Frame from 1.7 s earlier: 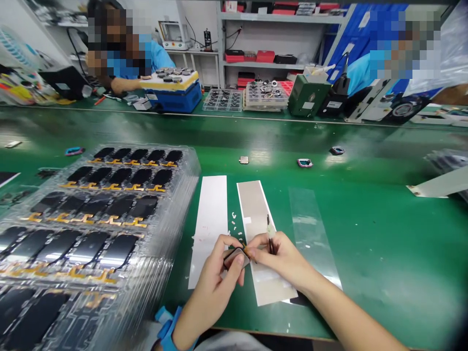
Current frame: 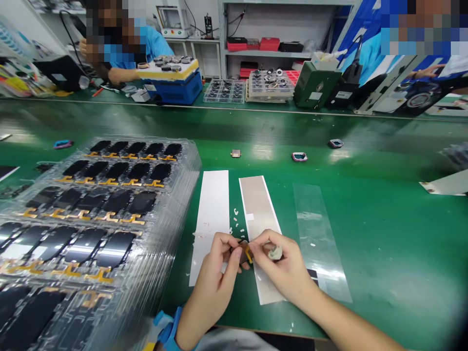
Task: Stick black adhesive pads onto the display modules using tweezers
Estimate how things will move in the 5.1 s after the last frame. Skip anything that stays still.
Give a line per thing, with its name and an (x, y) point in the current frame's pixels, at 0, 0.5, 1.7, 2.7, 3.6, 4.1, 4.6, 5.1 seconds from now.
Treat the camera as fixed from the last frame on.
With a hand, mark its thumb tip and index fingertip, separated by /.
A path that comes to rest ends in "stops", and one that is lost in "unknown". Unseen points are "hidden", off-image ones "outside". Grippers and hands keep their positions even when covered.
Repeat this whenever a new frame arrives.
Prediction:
black tweezers with taped grip: (274, 253) (268, 266) (274, 261) (274, 250) (332, 282) (359, 293) (333, 290) (331, 289)
black display module with orange flex cable: (241, 254) (242, 255) (239, 259) (237, 259) (254, 273) (264, 280) (264, 269) (264, 271)
small grey square adhesive patch: hidden hidden hidden hidden (281, 285) (290, 280) (266, 271) (266, 273)
left hand: (237, 247)/(237, 252) (234, 246)/(235, 258) (240, 250)/(241, 257) (250, 254)/(240, 258) (269, 323)/(283, 332) (269, 278)/(275, 281) (265, 264)/(265, 260) (264, 260)/(268, 264)
right hand: (249, 246)/(252, 255) (249, 250)/(250, 259) (244, 252)/(249, 260) (244, 252)/(251, 262) (306, 278)/(305, 281) (333, 276)/(336, 282) (304, 274)/(309, 280) (304, 273)/(307, 278)

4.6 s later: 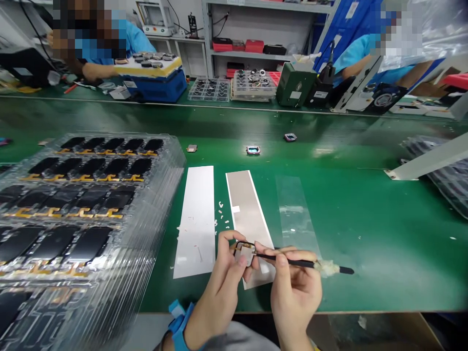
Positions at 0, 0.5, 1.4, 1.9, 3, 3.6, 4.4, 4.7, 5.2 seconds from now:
black tweezers with taped grip: (304, 263) (303, 263) (320, 272) (352, 288) (386, 304) (362, 301) (355, 295) (359, 299) (352, 308)
black display module with orange flex cable: (244, 253) (244, 253) (238, 253) (296, 290) (280, 276) (278, 270) (275, 266) stops
small grey square adhesive patch: (246, 253) (246, 256) (237, 256) hidden hidden hidden hidden hidden hidden
black adhesive pad: hidden hidden hidden (292, 277) (305, 275) (287, 270) hidden hidden hidden
left hand: (244, 247)/(246, 245) (244, 244)/(249, 249) (248, 241)/(239, 250) (285, 292)/(292, 294) (278, 275)/(289, 273) (276, 269)/(291, 259) (274, 270)/(288, 255) stops
right hand: (281, 253)/(284, 258) (280, 252)/(283, 257) (298, 258)/(305, 262) (319, 282)/(323, 284) (344, 289)/(362, 297) (312, 281)/(327, 289) (308, 276)/(319, 282) (309, 280)/(323, 285) (304, 282)/(317, 289)

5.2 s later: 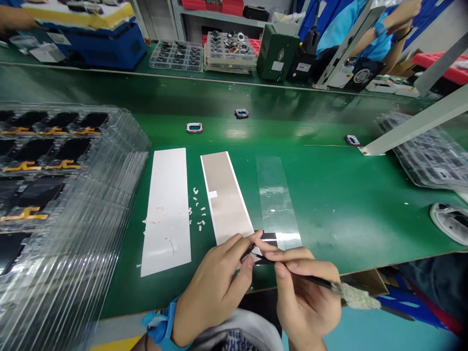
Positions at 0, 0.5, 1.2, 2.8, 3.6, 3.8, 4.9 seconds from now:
black tweezers with taped grip: (325, 284) (325, 284) (326, 273) hidden (272, 171) (258, 200) (213, 259)
black display module with orange flex cable: (248, 252) (248, 252) (248, 253) hidden (222, 128) stops
black display module with orange flex cable: hidden hidden hidden hidden outside outside (187, 236)
right hand: (280, 263)/(292, 270) (281, 262)/(289, 270) (291, 259)/(300, 265) unknown

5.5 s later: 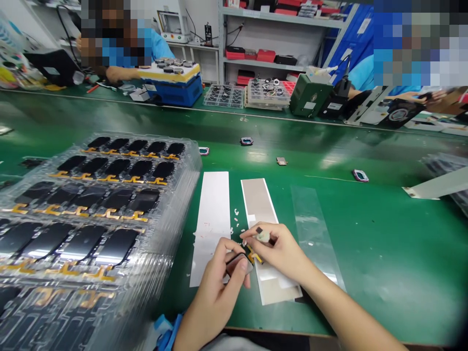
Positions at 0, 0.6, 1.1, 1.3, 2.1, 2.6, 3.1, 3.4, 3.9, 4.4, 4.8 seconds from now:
black tweezers with taped grip: (266, 238) (273, 237) (273, 253) (272, 252) (331, 265) (323, 282) (344, 286) (332, 285) (324, 279) (325, 281) (328, 289)
black display module with orange flex cable: (239, 262) (238, 256) (236, 258) (235, 258) (260, 295) (261, 287) (261, 279) (256, 271) stops
small grey square adhesive patch: hidden hidden hidden hidden hidden (274, 286) (280, 272) (267, 267) (266, 264) (266, 267) (261, 274)
left hand: (244, 256)/(243, 262) (240, 253)/(238, 258) (236, 251)/(236, 256) (237, 252)/(236, 256) (260, 296)/(268, 291) (261, 323)/(272, 338) (268, 269)/(260, 270) (262, 264)/(257, 265) (261, 265)/(256, 263) (261, 264)/(257, 266) (254, 261)/(256, 264)
right hand: (246, 240)/(243, 244) (240, 248)/(243, 258) (240, 250)/(245, 259) (241, 251)/(248, 261) (308, 265)/(302, 269) (294, 281)/(294, 285) (313, 273)/(320, 276) (298, 270)/(306, 274) (298, 268)/(304, 270) (298, 269)/(303, 273) (294, 274)/(301, 281)

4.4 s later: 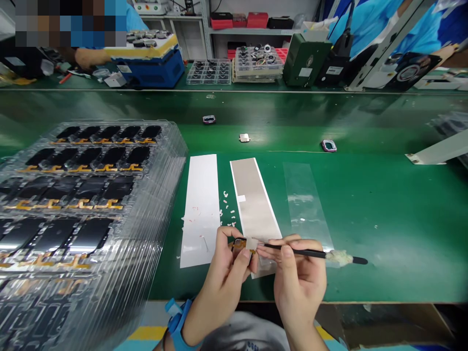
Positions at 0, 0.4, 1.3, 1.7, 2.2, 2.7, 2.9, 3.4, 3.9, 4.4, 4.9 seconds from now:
black tweezers with taped grip: (311, 253) (312, 261) (310, 257) (341, 257) (373, 256) (361, 270) (363, 272) (363, 272) (371, 271) (412, 292) (365, 295)
black display module with orange flex cable: (241, 249) (243, 250) (243, 251) (239, 253) (291, 281) (294, 269) (294, 268) (293, 268) (282, 264) (276, 267) (256, 259)
small grey square adhesive patch: (252, 244) (246, 251) (245, 254) (238, 255) hidden hidden hidden hidden (280, 266) (273, 267) hidden
black adhesive pad: hidden hidden hidden hidden (300, 252) (300, 252) (300, 252) (300, 252) (310, 256) (314, 267) (272, 257)
left hand: (246, 242)/(244, 244) (238, 239)/(243, 242) (241, 240)/(242, 244) (250, 243)/(238, 249) (295, 281)/(302, 284) (295, 271)/(300, 276) (295, 272)/(300, 275) (295, 272)/(301, 275) (293, 264)/(296, 265) (290, 266)/(298, 261) (270, 258)/(280, 262)
right hand: (285, 244)/(289, 247) (279, 248)/(285, 254) (277, 247)/(282, 252) (306, 245)/(314, 247) (335, 253)/(338, 252) (323, 266)/(325, 264) (324, 268)/(327, 266) (324, 267)/(326, 265) (334, 265)/(338, 262) (369, 275)/(378, 280) (314, 269)/(328, 280)

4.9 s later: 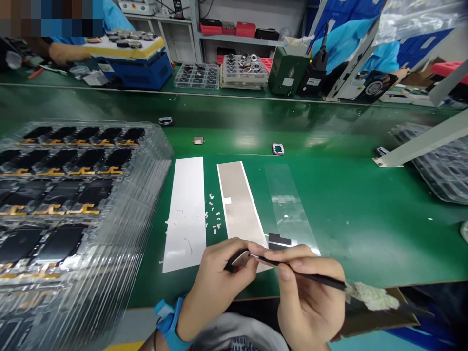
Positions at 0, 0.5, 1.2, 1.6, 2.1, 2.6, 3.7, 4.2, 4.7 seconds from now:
black tweezers with taped grip: (325, 280) (315, 282) (305, 268) (305, 271) (304, 270) (304, 271) (283, 131) (292, 146) (309, 175)
black display module with orange flex cable: (238, 258) (239, 250) (238, 239) (238, 239) (238, 238) (239, 242) (268, 139) (250, 143) (250, 143)
black display module with orange flex cable: hidden hidden hidden hidden hidden hidden outside (14, 287) outside
left hand: (252, 256)/(261, 259) (246, 248)/(260, 221) (245, 245)/(251, 211) stops
right hand: (286, 262)/(296, 270) (276, 259)/(282, 268) (269, 251)/(277, 255) (270, 252)/(278, 255) (266, 254)/(273, 258) (268, 256)/(273, 258) (269, 135)/(273, 134) unknown

